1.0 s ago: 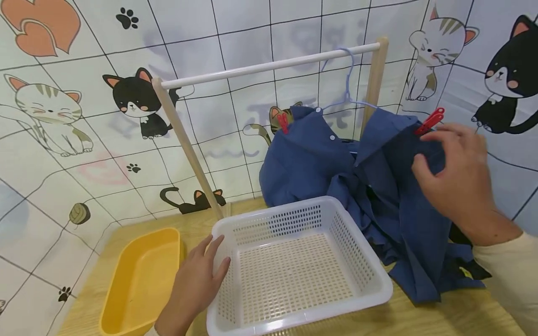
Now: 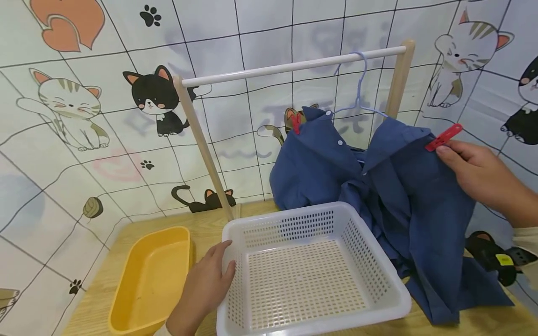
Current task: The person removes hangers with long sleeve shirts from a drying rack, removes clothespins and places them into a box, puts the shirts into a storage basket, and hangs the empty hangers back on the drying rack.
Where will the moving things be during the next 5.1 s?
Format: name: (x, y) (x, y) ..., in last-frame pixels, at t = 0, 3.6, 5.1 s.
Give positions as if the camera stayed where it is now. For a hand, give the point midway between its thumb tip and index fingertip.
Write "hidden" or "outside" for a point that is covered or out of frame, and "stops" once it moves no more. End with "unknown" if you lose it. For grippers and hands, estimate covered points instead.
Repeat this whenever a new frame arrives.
blue long sleeve shirt: (378, 187) (322, 248) (306, 255)
light blue hanger: (358, 105) (313, 187) (295, 216)
red clothespin: (296, 123) (296, 123) (231, 245)
left hand: (236, 251) (211, 236) (241, 245)
right hand: (439, 147) (395, 217) (345, 230)

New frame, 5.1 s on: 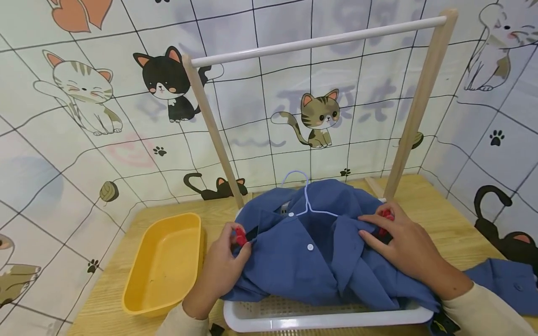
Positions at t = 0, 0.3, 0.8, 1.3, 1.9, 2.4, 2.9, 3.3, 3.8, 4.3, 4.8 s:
red clothespin: (240, 237) (240, 238) (241, 238) (242, 238) (244, 237) (245, 238) (243, 240) (240, 240) (234, 235) (209, 224) (177, 241)
left hand: (251, 238) (251, 237) (252, 240) (253, 239) (256, 240) (255, 240) (251, 236) (245, 233) (237, 229) (216, 220) (189, 242)

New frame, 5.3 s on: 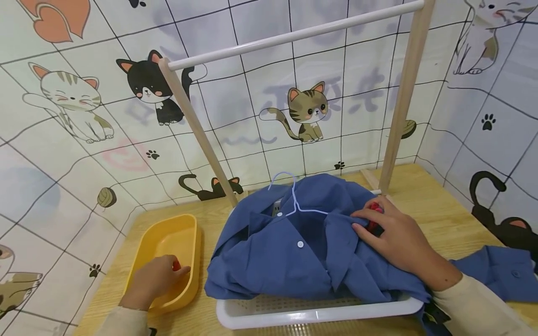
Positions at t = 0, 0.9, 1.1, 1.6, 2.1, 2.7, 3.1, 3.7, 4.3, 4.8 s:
blue long sleeve shirt: (311, 246) (312, 247) (311, 247) (312, 247) (321, 248) stops
red clothespin: (375, 214) (375, 214) (375, 214) (375, 214) (375, 214) (368, 218) (364, 220) stops
left hand: (186, 274) (185, 252) (203, 235) (271, 212) (335, 206) (366, 207) (370, 210) stops
right hand: (357, 224) (364, 207) (364, 206) (381, 213) (384, 225) (377, 225) stops

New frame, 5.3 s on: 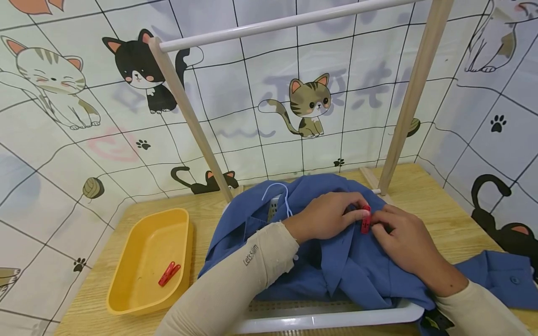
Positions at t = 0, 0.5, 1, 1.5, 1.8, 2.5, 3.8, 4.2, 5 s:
red clothespin: (366, 220) (365, 220) (365, 219) (364, 214) (364, 208) (303, 191) (160, 250) (165, 259) (161, 268)
left hand: (371, 213) (371, 212) (371, 212) (368, 207) (368, 200) (309, 199) (168, 257) (174, 264) (259, 238)

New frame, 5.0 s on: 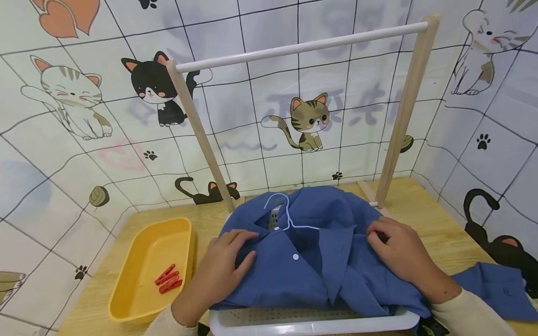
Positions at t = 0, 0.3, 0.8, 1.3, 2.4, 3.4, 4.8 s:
light blue hanger: (290, 224) (290, 224) (289, 220) (290, 217) (290, 208) (294, 204) (302, 197)
left hand: (260, 245) (264, 243) (254, 236) (256, 247) (249, 265) (255, 255) (232, 231)
right hand: (372, 238) (365, 241) (368, 241) (372, 242) (372, 227) (381, 225) (389, 221)

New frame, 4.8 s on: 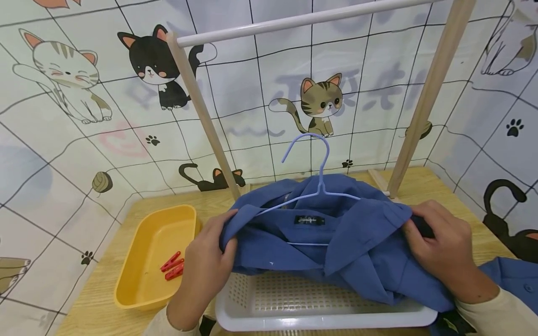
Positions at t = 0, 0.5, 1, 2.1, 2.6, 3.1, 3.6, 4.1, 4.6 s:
light blue hanger: (321, 191) (324, 188) (331, 196) (328, 203) (326, 202) (326, 202) (324, 205) stops
left hand: (239, 222) (234, 220) (241, 222) (257, 226) (252, 231) (254, 230) (254, 234) (251, 236) (246, 236)
right hand: (409, 216) (409, 212) (399, 210) (385, 219) stops

